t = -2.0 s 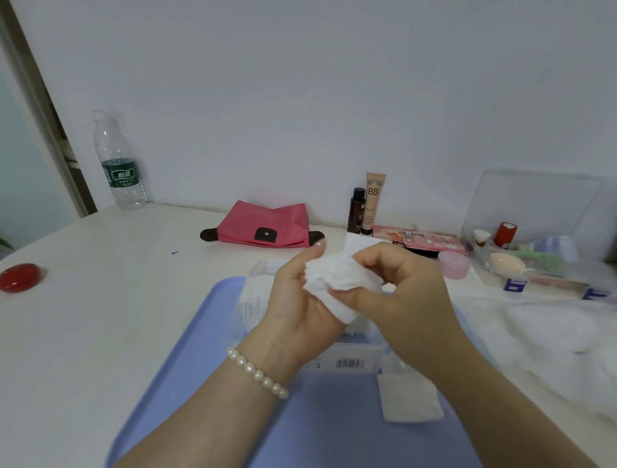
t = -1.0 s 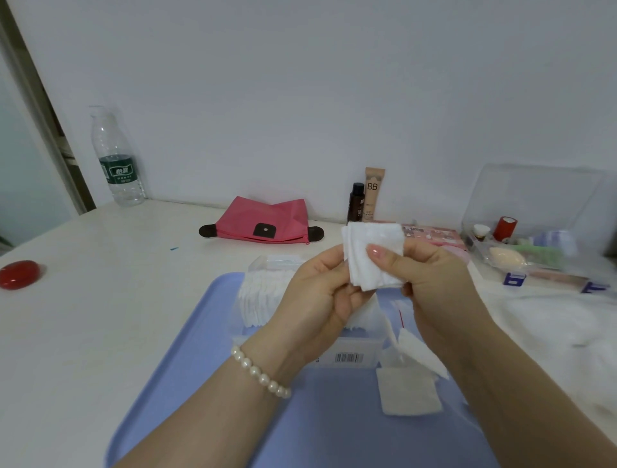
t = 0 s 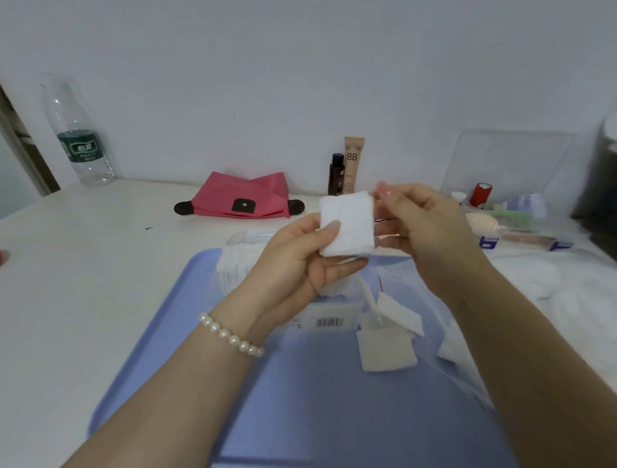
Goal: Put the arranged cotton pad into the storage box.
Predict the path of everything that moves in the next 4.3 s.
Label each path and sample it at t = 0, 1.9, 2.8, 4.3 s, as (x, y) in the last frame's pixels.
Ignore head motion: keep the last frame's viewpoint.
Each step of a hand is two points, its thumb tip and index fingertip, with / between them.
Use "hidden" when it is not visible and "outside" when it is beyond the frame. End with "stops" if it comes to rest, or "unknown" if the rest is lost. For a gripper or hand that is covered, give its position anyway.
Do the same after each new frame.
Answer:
stack of white cotton pads: (347, 224) (347, 244) (336, 231) (342, 235)
loose white cotton pads: (389, 338) (384, 285) (382, 266) (388, 246)
left hand: (341, 225)/(356, 215) (345, 246)/(360, 231) (336, 226)/(345, 228) (333, 226)/(348, 226)
right hand: (374, 191)/(368, 198) (384, 287)/(381, 297) (334, 239)/(362, 271) (351, 221)/(360, 214)

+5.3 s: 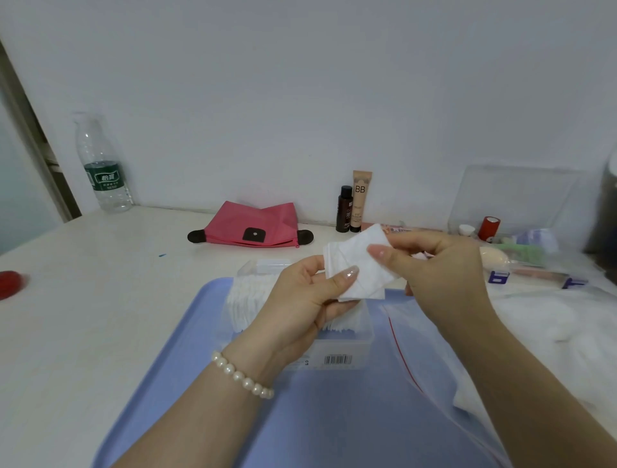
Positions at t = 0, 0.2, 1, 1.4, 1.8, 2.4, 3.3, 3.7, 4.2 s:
stack of white cotton pads: (352, 271) (349, 267) (353, 267) (350, 271) (348, 271) (340, 265) (352, 267) (366, 290) (288, 281)
loose white cotton pads: hidden hidden hidden (418, 274) (390, 281) (356, 253) hidden hidden hidden
left hand: (355, 270)/(358, 258) (349, 266)/(356, 259) (335, 241)/(362, 251) (350, 267)/(351, 259) (350, 266)/(353, 259) (344, 260)/(351, 250) (362, 298)/(362, 260) (355, 326)/(361, 274) (244, 281)/(243, 266)
right hand: (371, 242)/(378, 230) (391, 228)/(400, 224) (359, 251)/(371, 259) (416, 252)/(388, 236) (387, 286)/(367, 240) (366, 252)/(379, 254) (354, 251)/(379, 234) (348, 278)/(352, 256) (286, 267)/(303, 257)

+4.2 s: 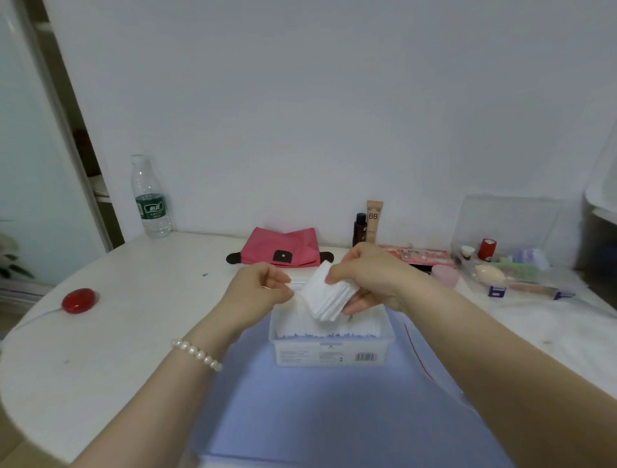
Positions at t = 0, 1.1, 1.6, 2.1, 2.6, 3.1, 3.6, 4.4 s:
stack of white cotton pads: (328, 292) (289, 313) (288, 330) (290, 330) hidden hidden hidden hidden
clear zip bag of cotton pads: (550, 343) (550, 343) (550, 343) (550, 343) (550, 343) outside outside outside
left hand: (291, 293)/(290, 281) (272, 324)/(283, 313) (287, 326)/(282, 318) (289, 314)/(277, 309) (287, 286)/(282, 292) (444, 363)/(442, 383) (514, 407)/(496, 374) (450, 331)/(438, 336)
right hand: (326, 282)/(339, 273) (286, 326)/(297, 320) (298, 330)/(293, 329) (299, 326)/(297, 320) (328, 302)/(338, 294) (470, 346)/(486, 354) (487, 336)/(500, 337) (478, 323)/(495, 342)

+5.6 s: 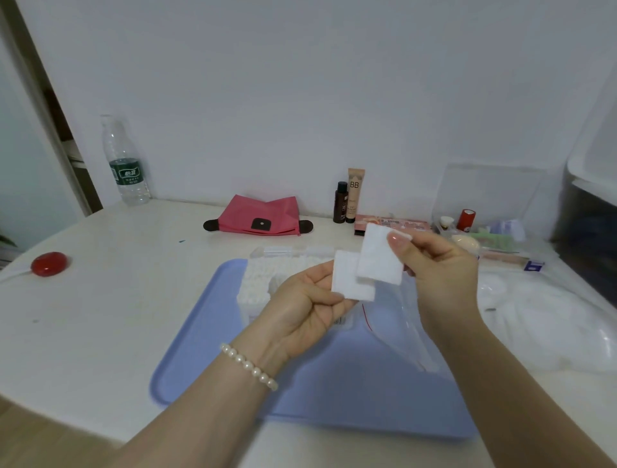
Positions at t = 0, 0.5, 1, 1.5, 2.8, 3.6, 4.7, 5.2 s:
clear zip bag of cotton pads: (521, 323) (521, 323) (521, 323) (521, 323) (521, 323) (547, 328) (497, 321) (492, 319)
thin stack of white cotton pads: (364, 267) (357, 279) (335, 286) (295, 283) hidden hidden hidden hidden
left hand: (345, 302)/(361, 264) (350, 306)/(367, 265) (328, 287)/(333, 260) (280, 288)/(278, 281) (276, 277)/(278, 264) (414, 304)/(426, 300) (451, 288)/(454, 290) unknown
right hand: (390, 237)/(392, 229) (358, 259)/(362, 258) (332, 276)/(333, 252) (311, 276)/(308, 270) (284, 292)/(283, 290) (441, 287)/(446, 296) (480, 308)/(468, 285) (481, 293)/(499, 279)

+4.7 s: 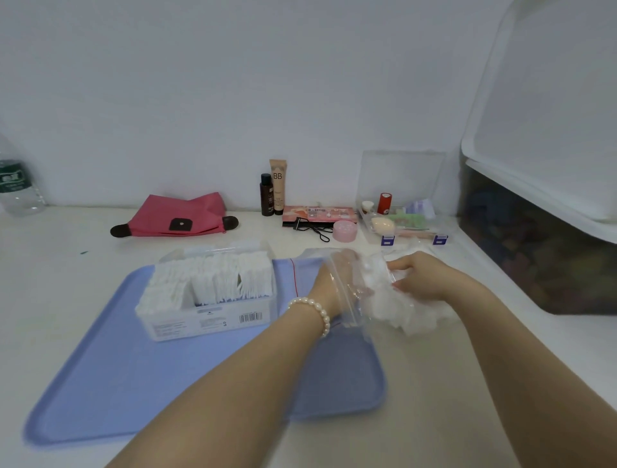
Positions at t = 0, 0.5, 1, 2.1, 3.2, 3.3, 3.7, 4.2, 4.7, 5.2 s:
clear zip bag of cotton pads: (400, 294) (398, 293) (392, 301) (414, 290) stops
large clump of cotton pads: hidden hidden hidden (312, 305) (309, 273) (302, 276) (296, 297) (315, 334) (295, 345) (295, 345)
small stack of white cotton pads: hidden hidden hidden hidden hidden (244, 330) (247, 301) (242, 314) (230, 328) (196, 329)
few overlapping white cotton pads: hidden hidden hidden hidden (274, 355) (273, 367) stops
right hand: (391, 285)/(382, 264) (389, 271)/(407, 255) (387, 264)/(400, 276) (335, 322)/(307, 271) (318, 288)/(310, 266) (311, 291)/(307, 273) (292, 293)/(299, 295) (305, 304)/(297, 281) (290, 313)/(290, 305) (252, 315)/(281, 316)

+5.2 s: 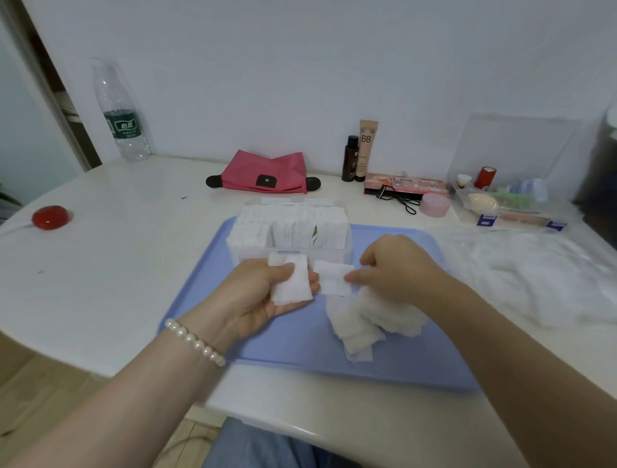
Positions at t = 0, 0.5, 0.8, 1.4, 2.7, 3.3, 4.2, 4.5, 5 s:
small stack of white cotton pads: (290, 278) (295, 273) (310, 274) (311, 267) (289, 273) (301, 271) (319, 287) (318, 287) (310, 272)
few overlapping white cotton pads: (354, 329) (354, 329) (354, 329) (354, 329) (339, 279) (344, 253) (331, 268) (347, 265) (341, 308)
single white cotton pad: (334, 278) (326, 238) (319, 249) (316, 253) hidden hidden hidden hidden hidden
left hand: (294, 270)/(308, 268) (296, 261)/(312, 253) (319, 251)/(343, 251) (289, 239)/(334, 247) (290, 264)/(309, 260) (333, 280)/(334, 253) (333, 296)/(350, 261) (326, 269)/(347, 257) (317, 289)/(332, 264)
right hand: (343, 273)/(372, 279) (333, 244)/(340, 263) (321, 259)/(326, 274) (319, 262)/(327, 266) (344, 276)/(349, 267) (342, 226)/(334, 229) (320, 254)/(323, 251) (336, 248)/(337, 250) (362, 234)/(346, 235)

